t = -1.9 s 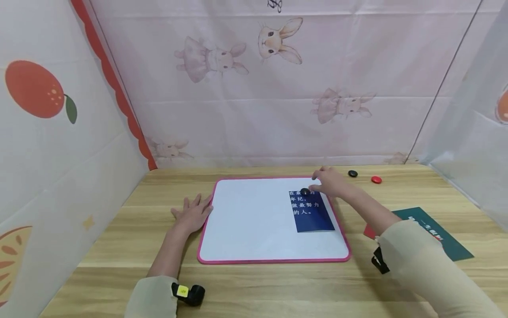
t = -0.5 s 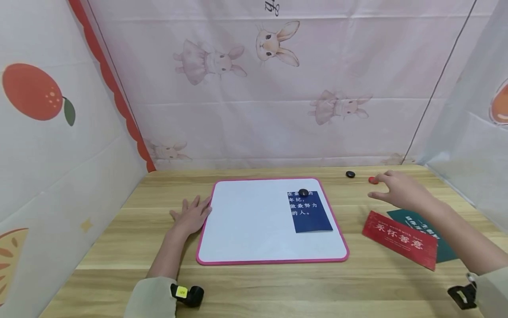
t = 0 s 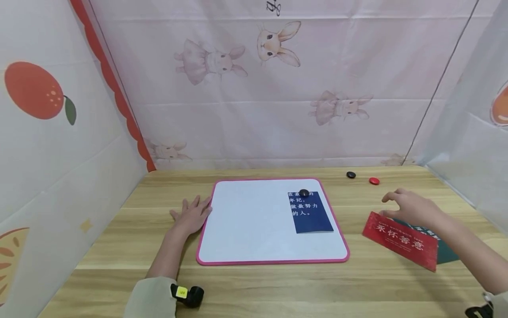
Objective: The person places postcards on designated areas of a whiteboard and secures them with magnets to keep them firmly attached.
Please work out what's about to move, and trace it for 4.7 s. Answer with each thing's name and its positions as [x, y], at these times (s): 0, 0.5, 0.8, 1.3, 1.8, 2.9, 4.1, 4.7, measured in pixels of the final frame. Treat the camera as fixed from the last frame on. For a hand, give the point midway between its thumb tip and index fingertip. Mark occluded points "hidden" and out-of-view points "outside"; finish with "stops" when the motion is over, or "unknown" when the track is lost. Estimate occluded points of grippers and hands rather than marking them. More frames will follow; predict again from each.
red postcard: [400, 239] [401, 240] [401, 240] [403, 241] [398, 237] [390, 229] [368, 216] [354, 212]
right hand: [377, 210] [390, 231] [391, 230] [395, 229] unknown

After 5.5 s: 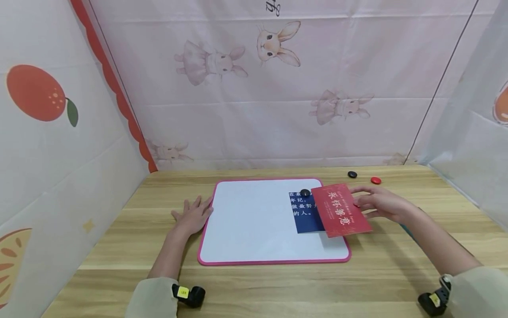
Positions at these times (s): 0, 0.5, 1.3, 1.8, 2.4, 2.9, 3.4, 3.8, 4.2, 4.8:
red postcard: [341, 210] [329, 207] [313, 210] [304, 208] [294, 207] [289, 204] [285, 204] [280, 206] [277, 207] [274, 210]
right hand: [348, 195] [338, 193] [322, 197] [314, 195] [304, 194] [300, 192] [295, 192] [289, 192] [286, 193] [283, 195]

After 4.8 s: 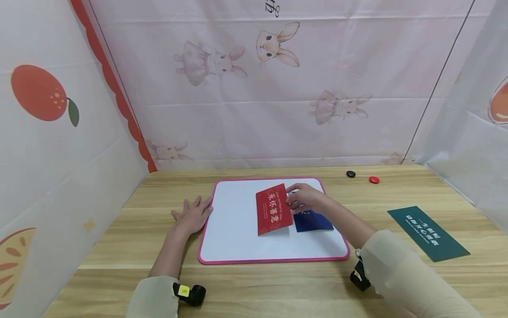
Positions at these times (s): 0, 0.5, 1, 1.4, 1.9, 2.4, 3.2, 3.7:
right hand: [282, 195] [281, 197] [281, 199] [280, 201] [280, 203] [280, 204] [292, 192] [324, 172]

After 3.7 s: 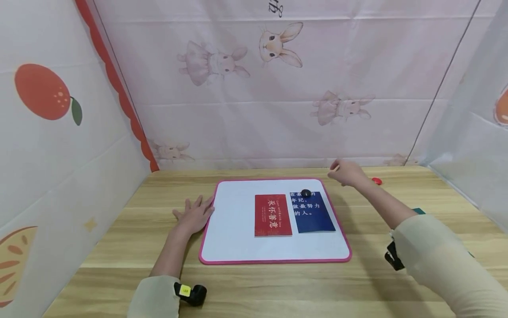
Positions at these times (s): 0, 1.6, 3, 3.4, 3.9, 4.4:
right hand: [326, 173] [375, 179] [373, 187] [372, 186] [372, 185] [370, 180]

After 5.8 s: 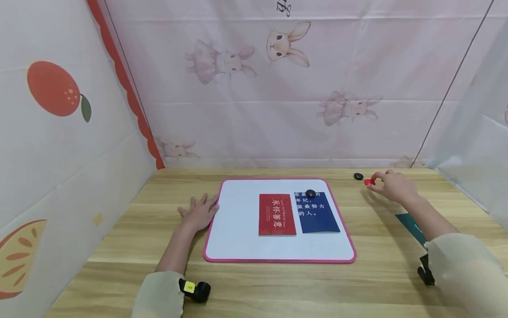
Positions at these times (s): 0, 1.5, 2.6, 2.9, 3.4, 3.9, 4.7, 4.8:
round red magnet: [369, 182] [350, 182] [337, 182] [335, 182] [328, 182] [320, 182] [309, 182] [307, 182]
right hand: [366, 185] [347, 185] [335, 185] [333, 185] [326, 185] [317, 185] [306, 185] [304, 185]

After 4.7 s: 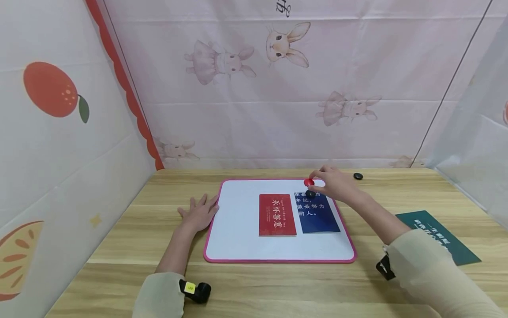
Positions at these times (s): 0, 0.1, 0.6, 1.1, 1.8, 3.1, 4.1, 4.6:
round red magnet: [309, 183] [307, 182] [300, 183] [293, 184] [284, 185] [276, 193] stops
right hand: [306, 185] [304, 185] [297, 185] [290, 186] [282, 187] [273, 194] stops

